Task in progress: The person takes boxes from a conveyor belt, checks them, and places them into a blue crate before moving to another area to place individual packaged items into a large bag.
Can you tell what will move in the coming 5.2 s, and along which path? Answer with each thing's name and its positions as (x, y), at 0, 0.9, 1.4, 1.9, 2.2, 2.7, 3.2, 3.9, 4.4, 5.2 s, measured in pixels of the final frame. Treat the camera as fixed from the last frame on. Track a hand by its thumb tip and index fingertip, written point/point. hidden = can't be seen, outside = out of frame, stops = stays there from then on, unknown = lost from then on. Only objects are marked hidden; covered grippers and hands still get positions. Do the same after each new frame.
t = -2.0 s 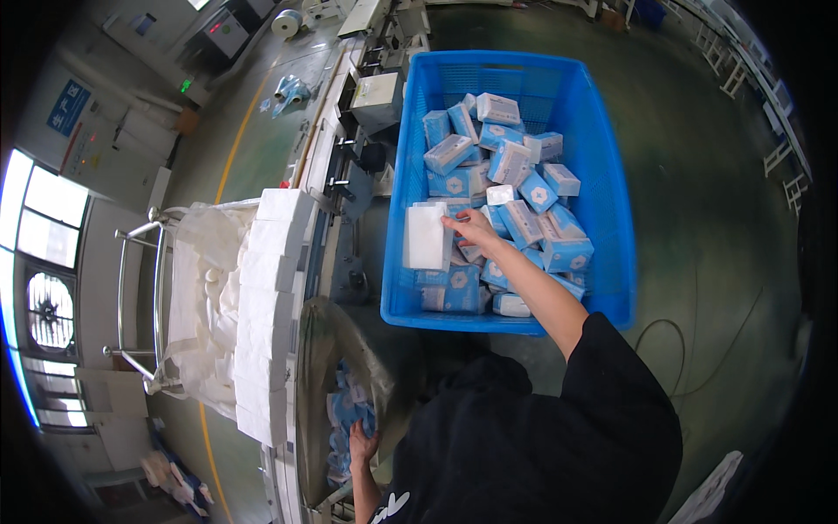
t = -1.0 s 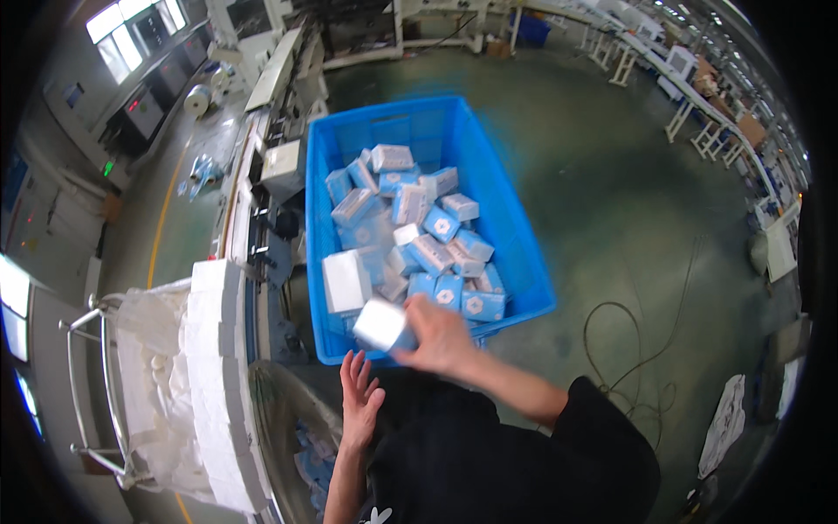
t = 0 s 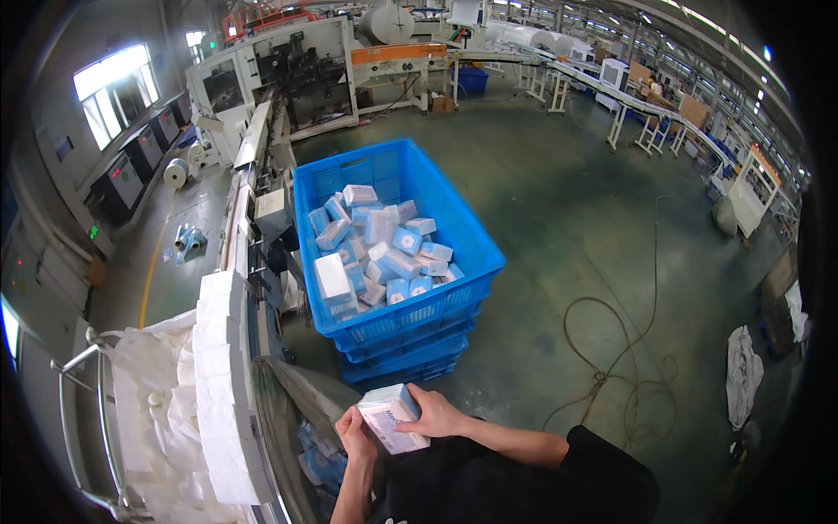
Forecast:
tissue pack: (394, 419) (505, 399) (509, 378) (492, 390) (496, 376) (472, 366) (459, 354) (387, 388) (346, 348) (304, 398)
blue plastic wrapper: hidden hidden hidden hidden hidden (463, 384) (316, 463) (324, 454) hidden hidden
left hand: (353, 405)/(368, 405) (392, 370)/(396, 371) (471, 366)/(466, 354) (452, 345)/(454, 357) (484, 363)/(491, 363) (466, 397)/(466, 400) (329, 478)/(324, 471) (349, 466)/(330, 444) (341, 369)/(326, 360) (304, 423)/(284, 419)
right hand: (397, 428)/(402, 398) (511, 397)/(505, 386) (511, 380)/(497, 363) (501, 398)/(496, 363) (511, 385)/(503, 334) (486, 357)/(482, 339) (471, 338)/(464, 332) (394, 370)/(388, 362) (370, 319)/(363, 310) (439, 245)/(433, 231)

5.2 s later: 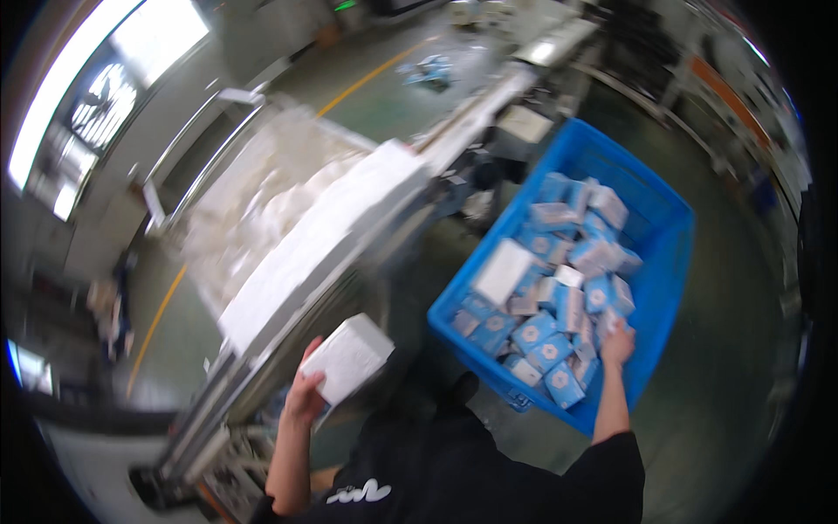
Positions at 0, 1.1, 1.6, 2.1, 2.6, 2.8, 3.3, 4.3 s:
tissue pack: (609, 326) (347, 449) (385, 492) outside (443, 515) outside (427, 509) outside
left hand: (320, 376)/(321, 340) (232, 369)/(228, 369) (389, 471)/(400, 455) (430, 468)/(435, 473) (433, 476)/(435, 475) (407, 437)/(411, 434) (395, 430)/(419, 443) (386, 501)/(418, 492)
right hand: (611, 338)/(622, 322) (372, 466)/(403, 431) (392, 485)/(432, 468) (426, 519)/(435, 493) (430, 496)/(477, 487) (422, 517)/(462, 497) (428, 496)/(458, 477) outside/(423, 508)

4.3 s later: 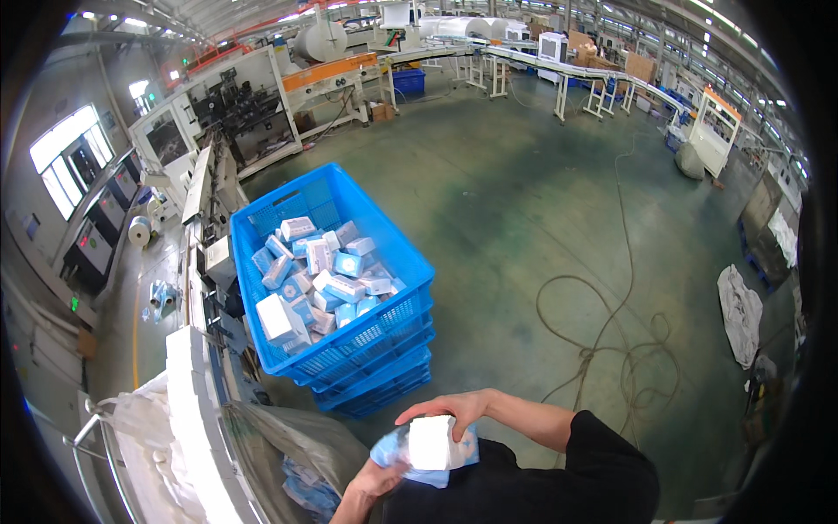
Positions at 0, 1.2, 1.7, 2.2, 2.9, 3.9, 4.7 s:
tissue pack: (437, 444) (321, 309) (317, 321) (312, 325) stops
tissue pack: (344, 288) (344, 288) (344, 288) (344, 288) (346, 280) (317, 448) (406, 400)
blue plastic wrapper: (395, 452) (303, 497) (325, 517) (335, 519) (314, 495) hidden hidden
left hand: (405, 463)/(406, 434) (311, 515)/(308, 514) outside (361, 523)/outside (330, 502)/(324, 503) (305, 450)/(295, 436) (370, 393)/(374, 395)
right hand: (453, 446)/(397, 423) (356, 284)/(356, 281) (329, 321)/(335, 325) (323, 330)/(330, 334) (347, 289)/(356, 284) (327, 459)/(326, 429) (406, 413)/(406, 373)

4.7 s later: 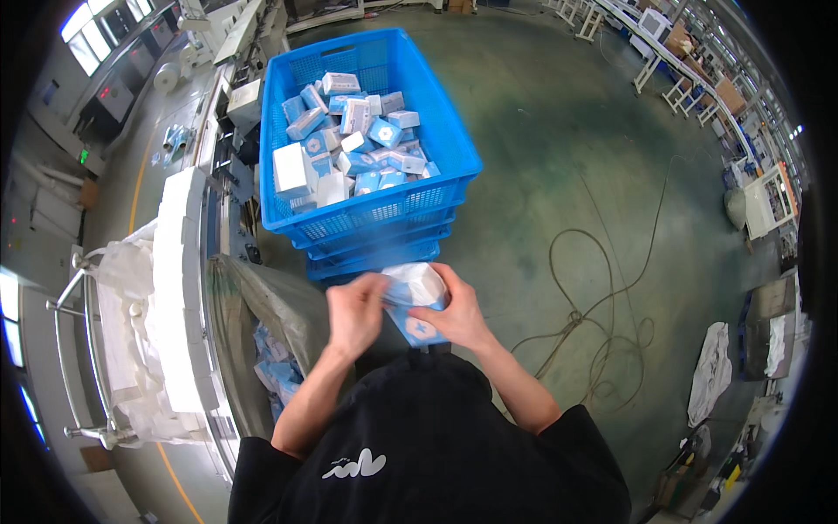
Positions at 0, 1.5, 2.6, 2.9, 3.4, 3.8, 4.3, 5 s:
tissue pack: (418, 301) (424, 285) (305, 339) (313, 339) (358, 222) (338, 156) (325, 169) (326, 165)
tissue pack: (407, 162) (407, 162) (407, 162) (407, 162) (407, 162) (407, 162) (407, 162) (395, 150)
blue plastic wrapper: hidden (393, 327) (227, 376) hidden hidden hidden hidden hidden
left hand: (379, 281)/(382, 283) (386, 344)/(387, 340) (299, 384)/(285, 343) (296, 364)/(287, 308) (310, 306)/(305, 281) (314, 304)/(299, 300) (324, 319)/(307, 320) (311, 294)/(296, 287)
right hand: (411, 315)/(427, 268) (438, 286)/(437, 265) (324, 337)/(328, 312) (334, 336)/(335, 317) (389, 219)/(381, 214) (342, 156)/(344, 163) (329, 172)/(341, 178) (399, 150)/(410, 147)

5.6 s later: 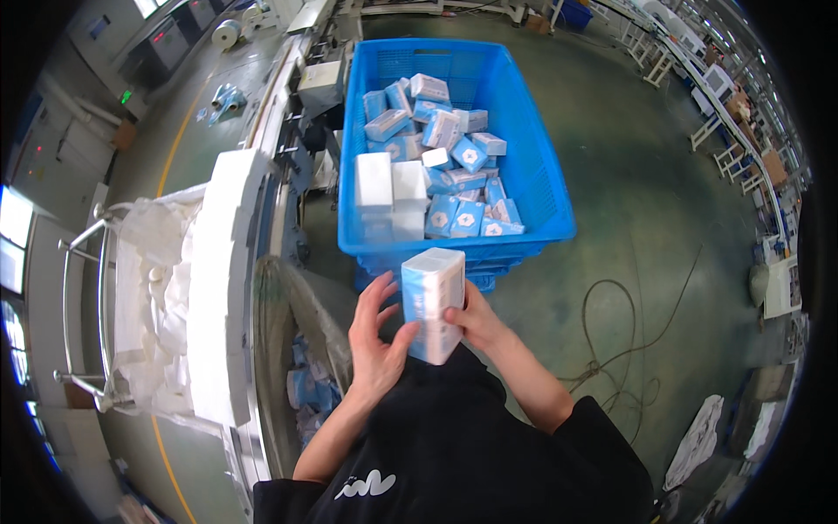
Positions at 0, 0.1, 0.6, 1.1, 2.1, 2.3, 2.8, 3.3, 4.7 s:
tissue pack: (433, 304) (418, 325) (432, 397) (475, 330) (583, 349) (581, 327) (516, 325) (505, 320) (418, 357)
blue plastic wrapper: hidden hidden hidden hidden hidden hidden (521, 355) (301, 393) (306, 402)
left hand: (416, 321)/(392, 278) (407, 328)/(388, 295) (383, 353)/(398, 363) (461, 337)/(458, 336) (368, 299)/(374, 300) (479, 359)/(483, 353) (499, 383)/(498, 356) (321, 426)/(313, 407) (419, 369)/(418, 352)
right hand: (445, 312)/(430, 275) (413, 346)/(420, 300) (443, 395)/(416, 367) (477, 359)/(498, 321) (585, 371)/(597, 335) (590, 352)/(603, 308) (559, 317)/(540, 298) (530, 309)/(513, 302) (491, 268)/(497, 256)

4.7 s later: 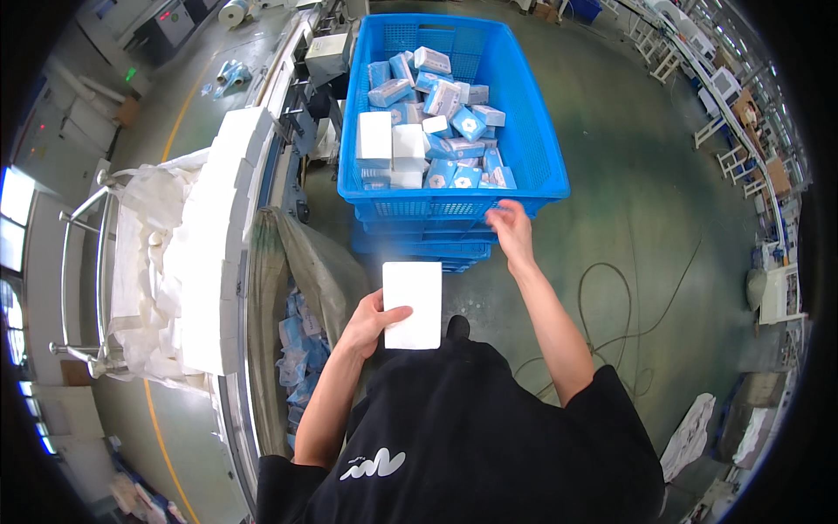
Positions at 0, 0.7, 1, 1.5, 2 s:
tissue pack: (411, 305) (439, 169) (411, 153) (398, 170) (398, 174)
left hand: (411, 309)/(411, 295) (372, 268)/(362, 247) (346, 283)/(337, 276) (363, 262)/(353, 259) (362, 259)/(353, 259)
right hand: (485, 218)/(491, 207) (449, 155)/(443, 156) (418, 137)/(419, 140) (408, 151)/(416, 155) (447, 157)/(453, 160)

